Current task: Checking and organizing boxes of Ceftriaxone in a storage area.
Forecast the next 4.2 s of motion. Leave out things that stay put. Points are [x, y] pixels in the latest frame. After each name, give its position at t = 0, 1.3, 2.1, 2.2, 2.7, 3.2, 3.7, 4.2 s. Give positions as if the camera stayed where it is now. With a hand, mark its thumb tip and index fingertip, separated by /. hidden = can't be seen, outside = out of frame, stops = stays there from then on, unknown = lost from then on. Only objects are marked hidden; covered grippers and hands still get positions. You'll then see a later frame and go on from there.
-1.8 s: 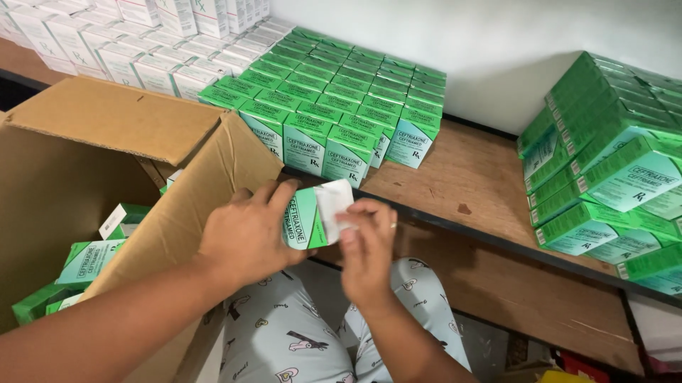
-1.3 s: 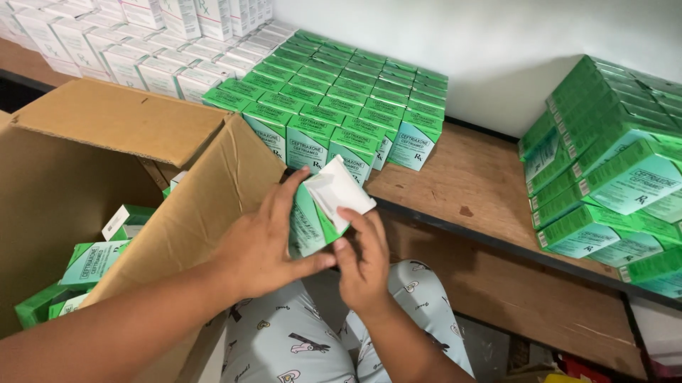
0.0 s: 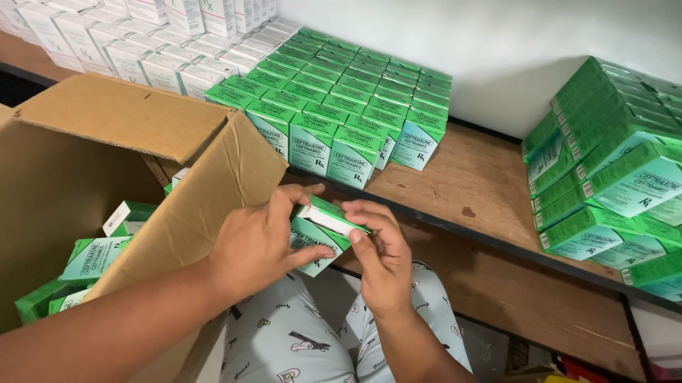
green Ceftriaxone box: [322, 234] [318, 256] [422, 154] stops
left hand: [329, 252]/[297, 198] [321, 251]/[314, 211] [421, 143]/[428, 131] [413, 147]/[422, 130] [326, 188]/[324, 177] outside outside outside
right hand: [353, 233]/[348, 219] [341, 250]/[343, 215] [428, 160]/[440, 135] [423, 162]/[436, 135] [333, 173]/[341, 141] outside outside outside

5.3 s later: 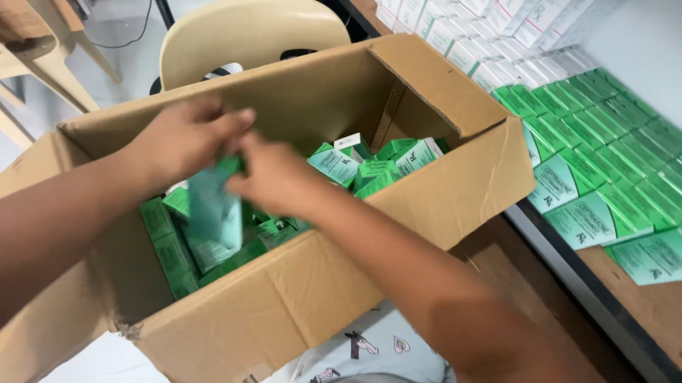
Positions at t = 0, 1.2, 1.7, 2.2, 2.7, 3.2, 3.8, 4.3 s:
green Ceftriaxone box: [215, 202] [578, 272] [569, 240] [557, 252] [559, 249] [545, 242] [554, 251] [555, 253]
white plastic tray with vials: hidden hidden hidden hidden [591, 268] [576, 265] [604, 276] [601, 276]
folded white paper leaflet: hidden hidden hidden hidden hidden [574, 265] [586, 276] [582, 278]
left hand: [246, 124]/[233, 148] [518, 287]/[585, 245] [535, 259]/[612, 212] [526, 267]/[605, 232] [525, 263]/[601, 226] [513, 263]/[582, 215] [519, 269]/[590, 221] [524, 273]/[587, 222]
right hand: [230, 181]/[236, 144] [591, 300]/[634, 262] [555, 265]/[590, 250] [567, 274]/[604, 242] [588, 279]/[585, 265] [597, 281]/[590, 280] [623, 293]/[624, 279] [622, 296]/[615, 274]

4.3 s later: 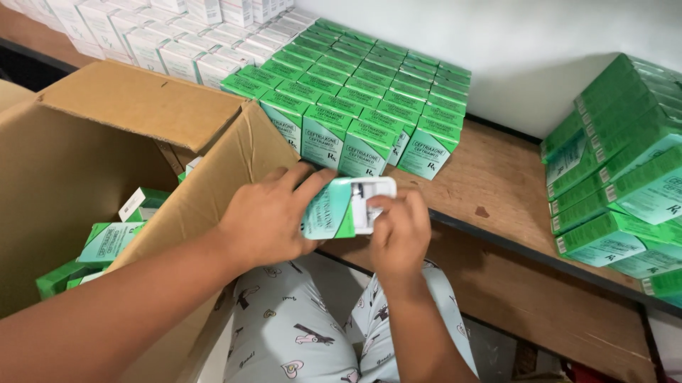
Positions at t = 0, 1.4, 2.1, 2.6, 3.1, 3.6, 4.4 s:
green Ceftriaxone box: [327, 210] [324, 210] [320, 216] [330, 226] [326, 222] [321, 215] [315, 199]
white plastic tray with vials: [371, 204] [367, 207] [365, 206] [378, 219] [377, 211] [371, 200] hidden
folded white paper leaflet: [360, 215] [360, 209] [369, 204] [424, 197] [418, 195] [361, 210] hidden
left hand: [319, 241]/[330, 170] [305, 246]/[329, 176] [314, 249]/[331, 172] [320, 257]/[343, 185] [317, 254]/[337, 182] [312, 248]/[331, 172] [316, 232]/[320, 157]
right hand: [392, 210]/[376, 198] [369, 206]/[374, 204] [398, 204]/[396, 205] [443, 213]/[438, 205] [449, 211]/[445, 201] [374, 204]/[403, 181] [391, 210]/[409, 174]

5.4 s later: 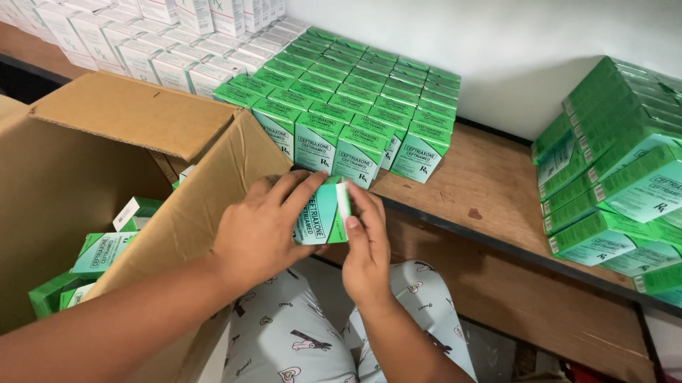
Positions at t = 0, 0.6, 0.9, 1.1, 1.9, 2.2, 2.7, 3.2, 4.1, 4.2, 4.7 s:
green Ceftriaxone box: [320, 213] [365, 210] [417, 169] [413, 170] [409, 165] stops
green Ceftriaxone box: hidden hidden hidden hidden hidden outside outside [221, 203] [304, 223] [317, 227] [331, 206]
left hand: [317, 244]/[322, 173] [340, 280]/[346, 177] [392, 211]/[423, 157] [392, 204]/[419, 151] outside outside outside [229, 247]/[195, 142] [317, 270]/[318, 180] [325, 269]/[323, 184] [308, 242]/[309, 173]
right hand: [354, 218]/[351, 185] [374, 226]/[397, 173] [428, 180]/[455, 143] [418, 176]/[463, 146] outside outside outside [229, 206]/[254, 147] [327, 232]/[327, 184] [340, 216]/[343, 175] [333, 215]/[352, 182]

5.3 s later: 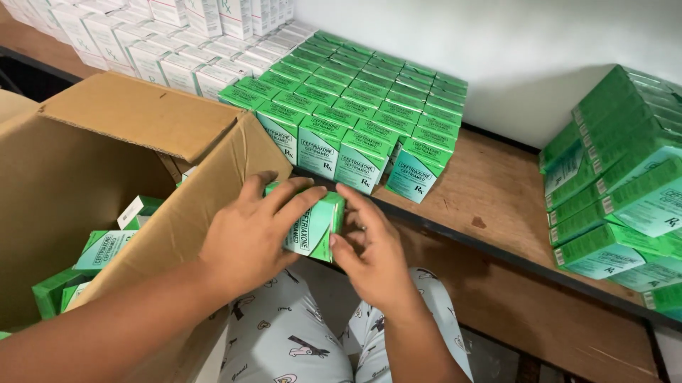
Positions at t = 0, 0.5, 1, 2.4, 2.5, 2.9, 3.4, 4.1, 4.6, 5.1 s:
green Ceftriaxone box: [309, 223] [314, 222] [309, 223] [298, 209] [301, 211] [303, 216] [314, 227] [323, 251] [313, 235] [309, 239]
white plastic tray with vials: hidden hidden [338, 221] [335, 205] [342, 207] [340, 211] [357, 218] [483, 208] [488, 211] [488, 211]
left hand: [296, 251]/[320, 188] [302, 253]/[321, 183] [293, 252]/[319, 185] [290, 240]/[299, 174] [295, 240]/[302, 173] [290, 247]/[309, 176] [311, 265]/[315, 189] [319, 267]/[332, 204] [297, 261]/[330, 203] [304, 280]/[339, 246]
right hand: [332, 238]/[340, 187] [366, 222]/[373, 185] [341, 231]/[341, 223] [353, 222]/[356, 199] [359, 220]/[360, 196] [354, 221]/[357, 195] [372, 218]/[375, 194] [504, 219]/[519, 220] [333, 249]/[322, 234] [306, 279]/[306, 250]

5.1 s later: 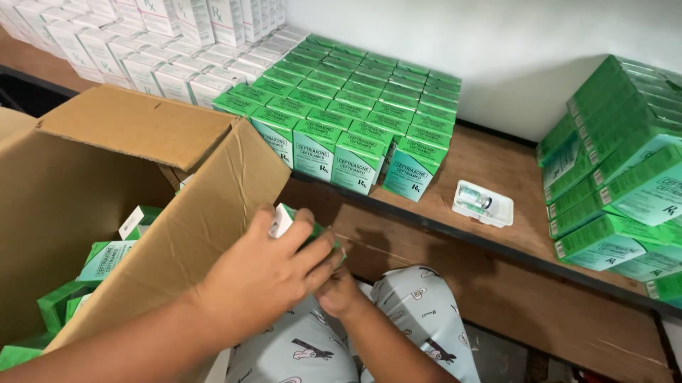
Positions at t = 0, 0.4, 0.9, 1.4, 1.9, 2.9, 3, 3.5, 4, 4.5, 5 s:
green Ceftriaxone box: [307, 236] [307, 222] [319, 232] [315, 229] [313, 234] [315, 235] [310, 229] [312, 229] [314, 228] [372, 211] [399, 177]
white plastic tray with vials: [483, 203] [483, 203] [481, 198] [452, 208] [379, 222] [352, 229] [342, 223] [332, 230] hidden hidden hidden
folded white paper leaflet: hidden [372, 211] [486, 197] [475, 210] [391, 217] [348, 239] [346, 233] hidden hidden hidden hidden
left hand: [304, 278]/[337, 242] [304, 254]/[300, 185] [319, 266]/[310, 191] [311, 266]/[309, 191] [305, 264]/[305, 196] [311, 268]/[307, 198] [309, 265]/[300, 196] [316, 266]/[317, 191] [304, 265]/[314, 193] [339, 259]/[343, 181] [372, 197]/[384, 139]
right hand: [308, 278]/[306, 249] [382, 216]/[384, 205] [487, 199]/[523, 179] [471, 212]/[484, 188] [396, 219]/[404, 199] [357, 242]/[372, 220] [350, 246]/[362, 215] [386, 237]/[377, 215] [335, 251]/[335, 221] [388, 228]/[418, 185] [399, 199]/[448, 167]

